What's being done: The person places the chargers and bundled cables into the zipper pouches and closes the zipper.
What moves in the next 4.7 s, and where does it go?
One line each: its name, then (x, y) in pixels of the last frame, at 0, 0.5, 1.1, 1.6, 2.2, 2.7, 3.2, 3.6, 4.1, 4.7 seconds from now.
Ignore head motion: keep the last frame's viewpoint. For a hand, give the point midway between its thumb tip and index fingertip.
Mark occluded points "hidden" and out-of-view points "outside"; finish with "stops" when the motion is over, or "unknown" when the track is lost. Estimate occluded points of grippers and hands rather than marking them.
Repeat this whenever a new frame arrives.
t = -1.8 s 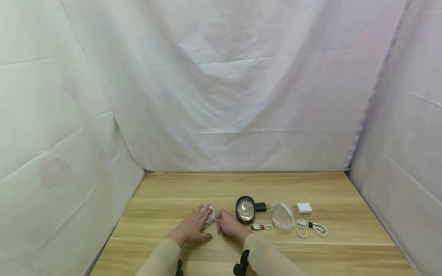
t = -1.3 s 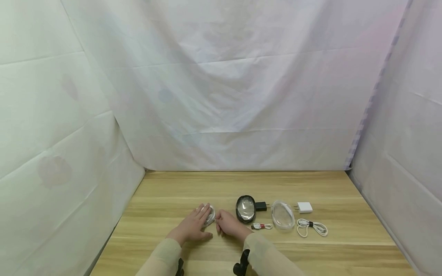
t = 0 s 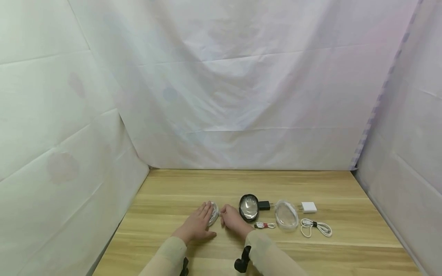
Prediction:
left hand: (214, 223) (214, 222) (209, 212) (197, 217) (198, 219) (203, 217) (196, 213) (214, 212) (234, 213) (244, 218)
right hand: (221, 216) (220, 216) (221, 218) (215, 224) (214, 223) (214, 217) (217, 219) (230, 218) (252, 214) (256, 210)

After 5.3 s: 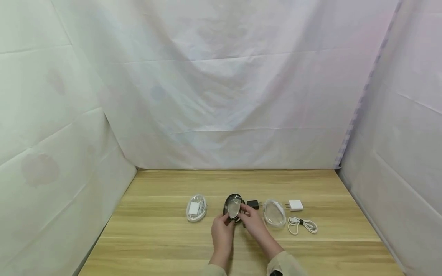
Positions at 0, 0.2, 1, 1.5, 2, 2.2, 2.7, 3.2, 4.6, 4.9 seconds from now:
clear zipper pouch with black trim: (234, 208) (232, 208) (230, 210) (232, 211) (231, 214) (230, 216) (230, 217) (229, 218) (234, 222) (234, 222)
bundled white cable with red tie: (253, 226) (253, 226) (253, 226) (253, 226) (252, 226) (252, 226) (252, 227) (252, 227) (235, 220) (234, 221)
left hand: (232, 220) (231, 219) (221, 212) (221, 209) (221, 210) (221, 211) (220, 213) (218, 214) (225, 218) (226, 219)
right hand: (240, 211) (239, 210) (234, 223) (232, 227) (244, 225) (252, 223) (257, 229) (256, 230) (240, 221) (240, 220)

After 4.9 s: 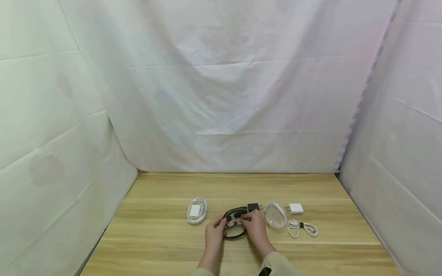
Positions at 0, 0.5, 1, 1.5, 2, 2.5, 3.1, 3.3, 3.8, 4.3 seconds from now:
black charger: (253, 208) (253, 208) (253, 208) (253, 207) (253, 207) (252, 207) (253, 208) (251, 212) (238, 227) (237, 230)
right hand: (241, 222) (241, 220) (247, 209) (253, 207) (255, 210) (252, 209) (253, 209) (251, 214) (239, 229) (237, 233)

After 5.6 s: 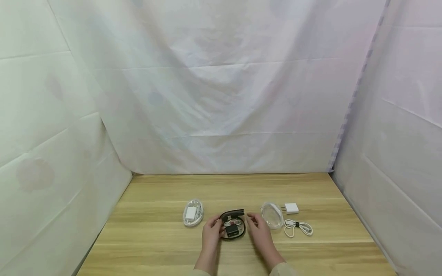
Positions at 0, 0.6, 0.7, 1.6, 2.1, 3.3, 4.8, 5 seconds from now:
left hand: (222, 221) (220, 224) (221, 223) (220, 227) (217, 221) (234, 237) stops
right hand: (248, 218) (241, 214) (241, 215) (241, 220) stops

